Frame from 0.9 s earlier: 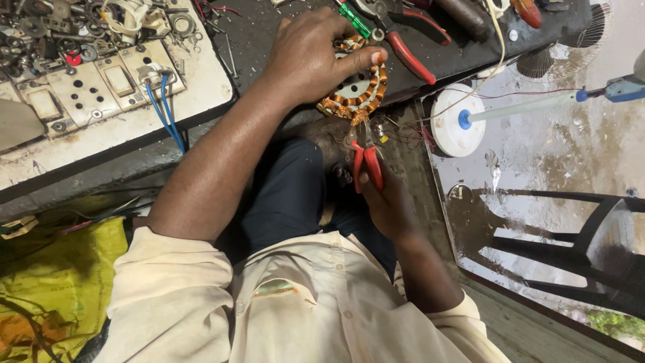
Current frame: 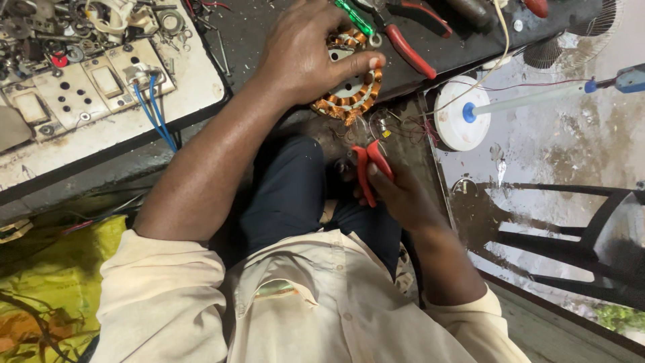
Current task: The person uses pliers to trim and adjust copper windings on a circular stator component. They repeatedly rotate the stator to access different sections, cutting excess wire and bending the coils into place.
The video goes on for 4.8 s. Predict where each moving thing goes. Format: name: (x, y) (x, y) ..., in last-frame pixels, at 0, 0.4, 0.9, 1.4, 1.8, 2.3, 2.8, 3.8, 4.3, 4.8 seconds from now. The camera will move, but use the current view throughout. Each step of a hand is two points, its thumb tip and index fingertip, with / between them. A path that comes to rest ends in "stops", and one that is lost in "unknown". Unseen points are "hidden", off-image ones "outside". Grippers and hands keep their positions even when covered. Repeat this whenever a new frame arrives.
copper-wound stator with shaft: (346, 79) (345, 86) (345, 90) (352, 89) (366, 84) (379, 82) (353, 77) (352, 65) (345, 67) (342, 63)
red-handled cutting pliers: (369, 161) (350, 163) (343, 157) (366, 193) (382, 199) (377, 193) (391, 186) (390, 113) (393, 108) (372, 112)
left hand: (377, 65)/(342, 32) (376, 72)/(349, 33) (373, 60)/(345, 37) (380, 62)/(353, 30) (373, 53)/(356, 41) (375, 90)/(366, 45) (353, 132)/(362, 105) (357, 122)/(342, 104) (357, 116)/(339, 104) (352, 110)/(343, 97)
right hand: (371, 171)/(360, 160) (337, 181)/(329, 173) (328, 160)/(332, 146) (359, 208)/(358, 195) (374, 215)/(376, 200) (368, 207)/(370, 193) (379, 185)/(390, 172) (371, 108)/(394, 81) (365, 107)/(391, 82) (364, 110)/(384, 85)

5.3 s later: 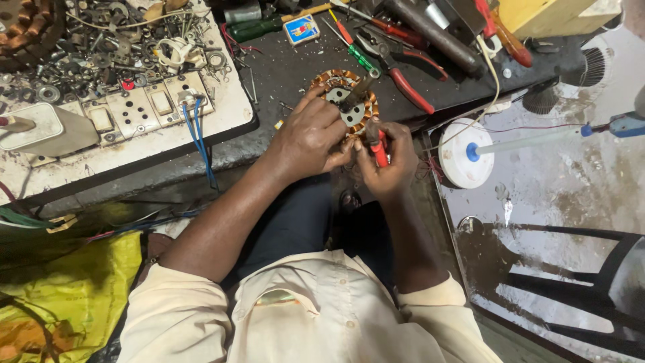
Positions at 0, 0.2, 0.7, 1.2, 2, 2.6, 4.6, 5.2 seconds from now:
copper-wound stator with shaft: (343, 104) (343, 105) (343, 106) (346, 112) (347, 105) (344, 108) (345, 122) (345, 122)
red-handled cutting pliers: (377, 144) (384, 146) (385, 142) (380, 143) (403, 182) (394, 221) (396, 93) (396, 93)
left hand: (350, 144)/(342, 132) (350, 145)/(340, 134) (352, 143)/(340, 133) (356, 147)/(345, 135) (355, 143)/(343, 121) (364, 152)/(323, 68) unknown
right hand: (358, 143)/(379, 126) (359, 144)/(382, 125) (360, 140)/(381, 121) (365, 141)/(384, 121) (387, 179)/(391, 174) (394, 217)/(387, 207) (467, 85)/(471, 68) (349, 265)/(366, 232)

